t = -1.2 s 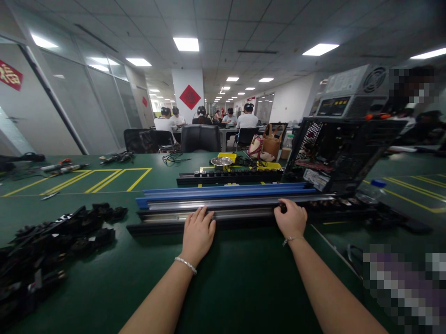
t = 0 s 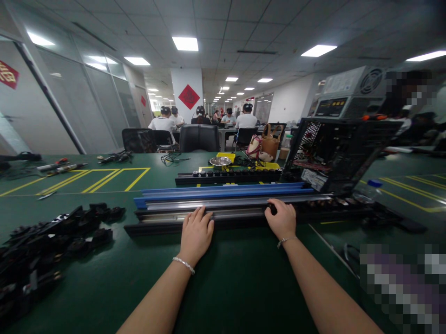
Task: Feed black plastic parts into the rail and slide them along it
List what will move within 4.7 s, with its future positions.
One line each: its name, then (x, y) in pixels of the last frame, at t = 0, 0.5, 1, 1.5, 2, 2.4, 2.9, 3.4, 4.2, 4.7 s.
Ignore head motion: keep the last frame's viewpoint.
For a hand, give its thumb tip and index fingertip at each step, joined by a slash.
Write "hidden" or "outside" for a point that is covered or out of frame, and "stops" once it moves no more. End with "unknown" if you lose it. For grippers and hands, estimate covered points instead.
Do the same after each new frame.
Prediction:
small black plastic part: (272, 209) (268, 210) (261, 211) (258, 211) (250, 211) (245, 211) (242, 211) (236, 212) (230, 211) (225, 212)
right hand: (269, 208)/(267, 202) (265, 208)/(263, 203) (258, 209)/(256, 204) (254, 210)/(252, 204) (251, 212)/(248, 205) (248, 214)/(243, 206) (247, 213)/(245, 209) (244, 217)/(239, 212) (239, 223)/(233, 216) (234, 228)/(228, 218)

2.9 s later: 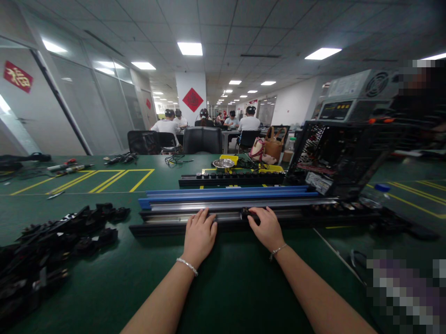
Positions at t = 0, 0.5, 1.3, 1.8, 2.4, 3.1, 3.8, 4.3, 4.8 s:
small black plastic part: (245, 213) (239, 214) (233, 214) (228, 215) (224, 215) (222, 214) (216, 214) (211, 214) (209, 215)
left hand: (216, 223)/(216, 216) (216, 223)/(216, 213) (215, 222)/(213, 209) (215, 223)/(212, 208) (216, 225)/(216, 207) (218, 227)/(222, 209) (222, 230)/(224, 214) (219, 230)/(218, 214) (223, 227)/(218, 213)
right hand: (251, 216)/(248, 212) (248, 220)/(243, 215) (242, 226)/(236, 219) (237, 230)/(231, 221) (233, 234)/(227, 220) (229, 236)/(222, 220) (239, 229)/(235, 214) (241, 229)/(236, 218) (241, 229)/(236, 218)

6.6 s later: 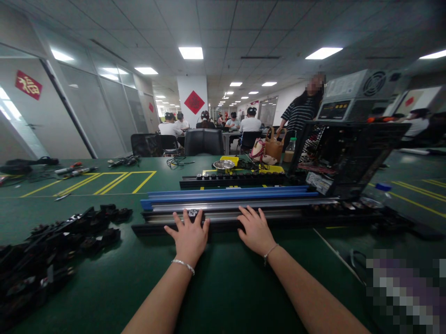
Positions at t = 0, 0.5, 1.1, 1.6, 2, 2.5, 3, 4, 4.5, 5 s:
small black plastic part: (193, 213) (188, 214) (186, 215) (179, 214) (176, 215) (173, 215) (167, 216) (154, 216) (150, 216) (146, 217)
left hand: (207, 220)/(200, 210) (203, 219)/(195, 210) (201, 218)/(193, 210) (193, 216)/(187, 209) (191, 216)/(185, 209) (186, 215)/(182, 209) (179, 215)/(176, 209) (164, 215)/(163, 210) (160, 214)/(159, 210) (156, 214)/(155, 211)

